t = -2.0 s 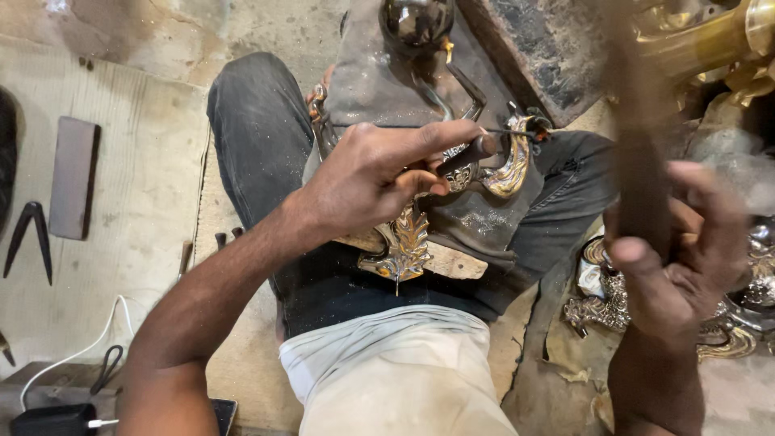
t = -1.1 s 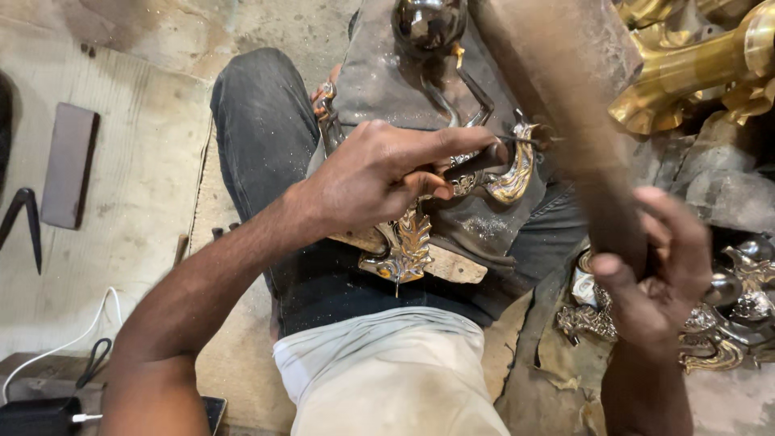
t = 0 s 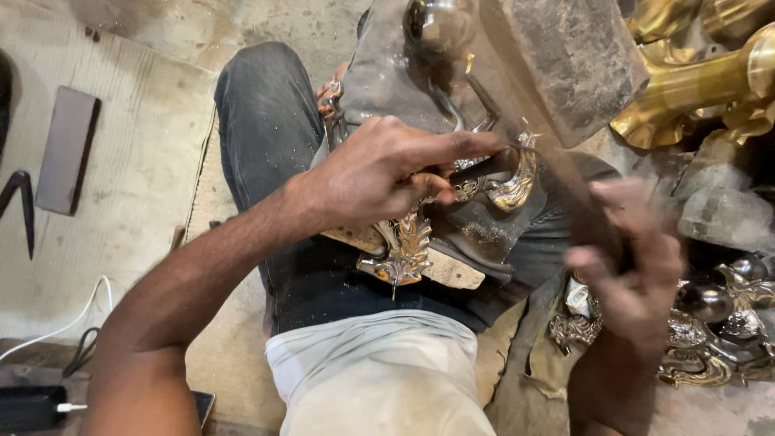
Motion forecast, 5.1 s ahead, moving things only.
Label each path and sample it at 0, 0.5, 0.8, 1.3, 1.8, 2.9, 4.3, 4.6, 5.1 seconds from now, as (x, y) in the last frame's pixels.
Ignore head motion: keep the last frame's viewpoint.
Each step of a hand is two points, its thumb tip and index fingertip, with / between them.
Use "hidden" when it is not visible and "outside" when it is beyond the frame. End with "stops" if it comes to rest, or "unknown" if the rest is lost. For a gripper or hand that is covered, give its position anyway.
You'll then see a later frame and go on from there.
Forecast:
wooden striking stick: (545, 139) (705, 155) (544, 138) (536, 144) (545, 143) (530, 109) (538, 114) (559, 111) (566, 118)
dark metal chisel: (478, 170) (479, 168) (478, 169) (475, 170) (477, 167) (473, 155) (476, 154) stops
left hand: (460, 197)/(501, 144) (460, 199)/(499, 140) (463, 191)/(507, 144) (469, 194)/(512, 138) (466, 198)/(508, 130) (457, 197)/(492, 131) (458, 189)/(503, 122) (455, 189)/(499, 124) (458, 187)/(507, 124)
right hand: (569, 250)/(616, 195) (639, 248)/(594, 214) (587, 257)/(625, 202) (562, 265)/(602, 202) (577, 265)/(609, 204) (581, 227)/(661, 160) (593, 237)/(655, 172) (597, 237)/(656, 186) (596, 250)/(642, 195)

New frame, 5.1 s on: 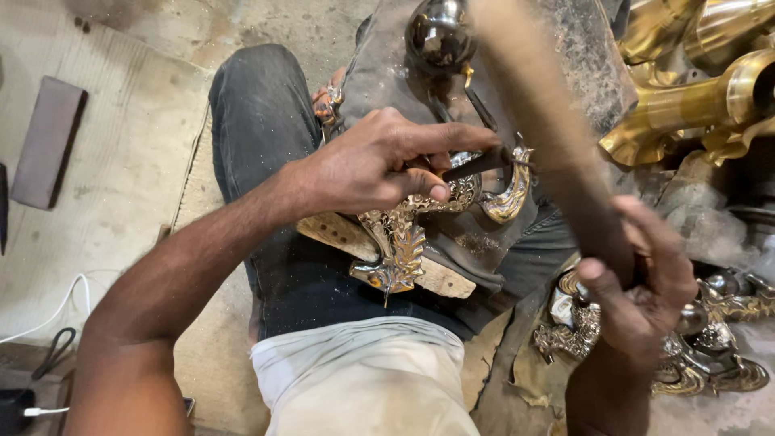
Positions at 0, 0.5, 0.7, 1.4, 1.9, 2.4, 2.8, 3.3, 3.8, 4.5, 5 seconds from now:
wooden striking stick: (557, 133) (651, 134) (636, 140) (687, 136) (705, 152) (682, 137) (651, 116) (545, 107) (636, 90) (511, 105) (487, 109)
dark metal chisel: (473, 165) (474, 165) (474, 165) (474, 164) (474, 163) (474, 161) (439, 85) (450, 142) (439, 142) stops
left hand: (450, 196)/(500, 136) (451, 202)/(493, 134) (452, 201)/(491, 136) (449, 200)/(490, 138) (455, 199)/(500, 134) (452, 199)/(494, 130) (445, 132)/(456, 60) (421, 166)/(455, 123) (415, 171)/(444, 125) (406, 156)/(444, 125) (419, 171)/(451, 132)
right hand: (582, 262)/(626, 210) (620, 275)/(670, 218) (626, 271)/(674, 210) (609, 256)/(663, 203) (623, 247)/(686, 198) (615, 254)/(678, 208) (623, 256)/(663, 197) (567, 214)/(608, 165) (608, 191)/(659, 135) (566, 217)/(590, 159) (543, 219)/(559, 155)

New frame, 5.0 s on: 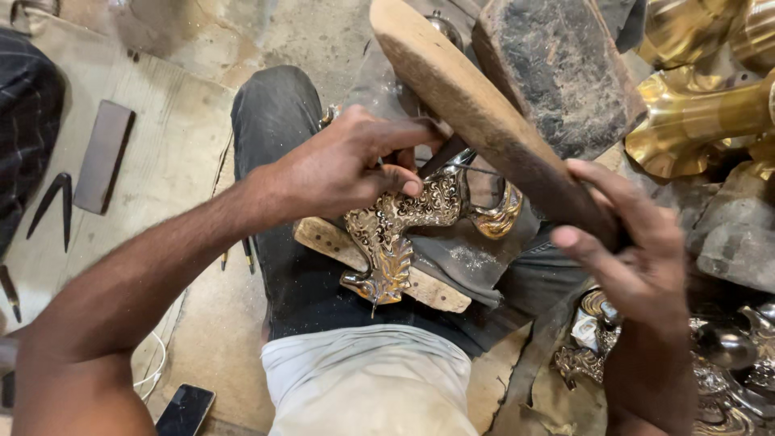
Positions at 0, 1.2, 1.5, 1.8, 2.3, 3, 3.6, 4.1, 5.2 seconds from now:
wooden striking stick: (496, 121) (584, 122) (563, 121) (511, 149) (652, 134) (532, 140) (586, 128) (545, 143) (552, 150)
dark metal chisel: (440, 159) (443, 159) (443, 159) (437, 166) (452, 148) (438, 151) (438, 152) (442, 152) (448, 156)
left hand: (424, 183)/(455, 145) (424, 189)/(456, 137) (423, 189)/(453, 138) (417, 187)/(453, 146) (437, 183)/(465, 137) (415, 178)/(445, 134) (407, 172)/(444, 140) (423, 176)/(451, 140) (419, 179)/(452, 141)
right hand: (556, 233)/(573, 167) (597, 232)/(632, 166) (581, 246)/(614, 185) (571, 269)/(603, 207) (556, 229)/(590, 201) (596, 173)/(600, 143) (577, 168)/(601, 143) (591, 168)/(603, 137) (611, 190)/(611, 156)

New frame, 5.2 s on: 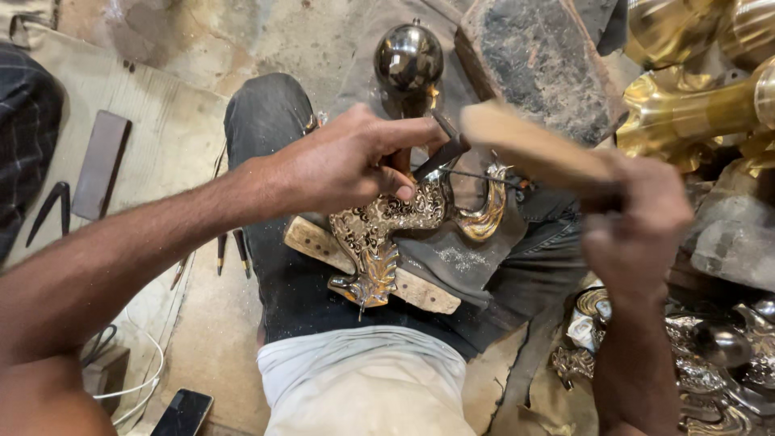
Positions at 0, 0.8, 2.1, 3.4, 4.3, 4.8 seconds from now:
wooden striking stick: (542, 151) (531, 158) (546, 208) (634, 216) (671, 232) (680, 241)
dark metal chisel: (438, 159) (442, 164) (448, 167) (463, 193) stops
left hand: (411, 182)/(442, 144) (422, 193)/(447, 150) (424, 192)/(469, 154) (423, 197)/(458, 180) (418, 196)/(465, 183) (421, 190)/(465, 184)
right hand: (602, 189)/(600, 157) (587, 202)/(587, 168) (577, 250)/(591, 214) (560, 227)/(577, 225) (557, 227)/(581, 222) (568, 229)/(590, 227)

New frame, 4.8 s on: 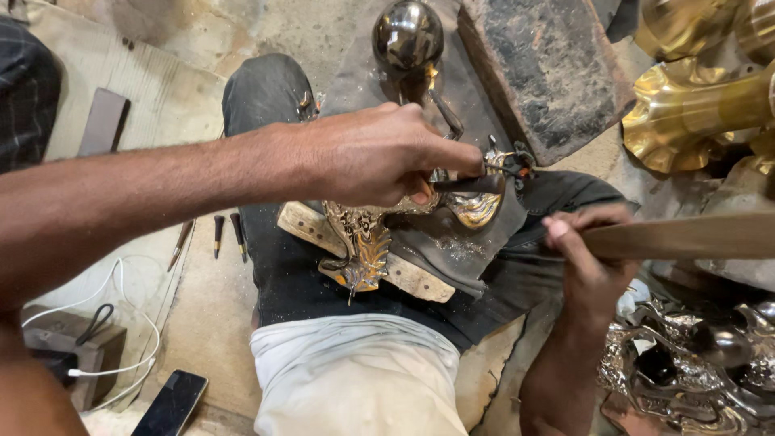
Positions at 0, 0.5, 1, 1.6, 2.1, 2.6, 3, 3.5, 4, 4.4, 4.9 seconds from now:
wooden striking stick: (684, 239) (682, 242) (669, 236) (543, 212) (544, 219) (569, 226) (592, 234) (568, 229) (557, 228) (634, 215) (585, 176)
dark metal chisel: (465, 185) (466, 187) (467, 187) (466, 190) (467, 193) (468, 196) (468, 198) (470, 197) (470, 201) (461, 166) (466, 160)
left hand: (420, 178)/(466, 173) (424, 189)/(484, 171) (430, 192)/(487, 174) (425, 193)/(477, 176) (427, 194)/(468, 180) (428, 198)/(485, 181) (431, 195)/(475, 183) (424, 192)/(487, 187) (423, 191)/(481, 190) (420, 174)/(473, 145) (430, 177)/(470, 145)
right hand: (570, 223)/(592, 222) (562, 224)/(584, 229) (558, 227)/(578, 228) (536, 241)/(553, 228) (534, 244)/(550, 232) (539, 240)/(556, 227) (530, 236)/(545, 235) (531, 233)/(544, 239) (531, 237)/(546, 246) (551, 246)/(592, 227) (569, 204)/(589, 185)

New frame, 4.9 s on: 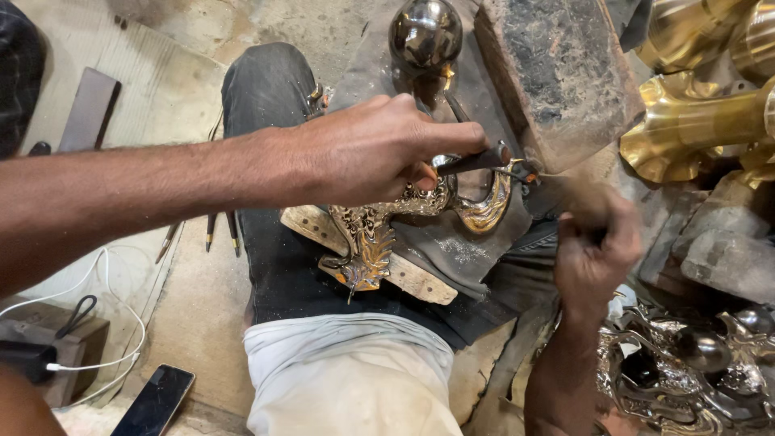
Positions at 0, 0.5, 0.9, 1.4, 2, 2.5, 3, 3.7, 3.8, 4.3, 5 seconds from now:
wooden striking stick: (581, 182) (564, 174) (582, 182) (544, 169) (603, 180) (555, 171) (542, 168) (680, 158) (541, 171) (611, 158) (560, 197)
dark metal chisel: (470, 162) (468, 162) (467, 157) (465, 156) (463, 154) (461, 153) (459, 154) (456, 151) (456, 150) (480, 163) (484, 176)
left hand: (433, 177)/(475, 147) (426, 173)/(475, 144) (426, 170)/(472, 141) (425, 167)/(465, 138) (430, 168)/(470, 136) (424, 167)/(465, 137) (428, 170)/(458, 139) (429, 175)/(471, 130) (427, 163)/(466, 139) (450, 181)/(495, 150) (443, 178)/(490, 162)
right hand: (564, 209)/(585, 191) (567, 203)/(593, 181) (566, 202)/(590, 192) (566, 207)/(582, 182) (565, 196)/(601, 169) (570, 193)/(594, 177) (576, 197)/(585, 175) (575, 195)/(619, 183) (585, 224)/(595, 188) (544, 217)/(565, 197) (547, 222)/(579, 200)

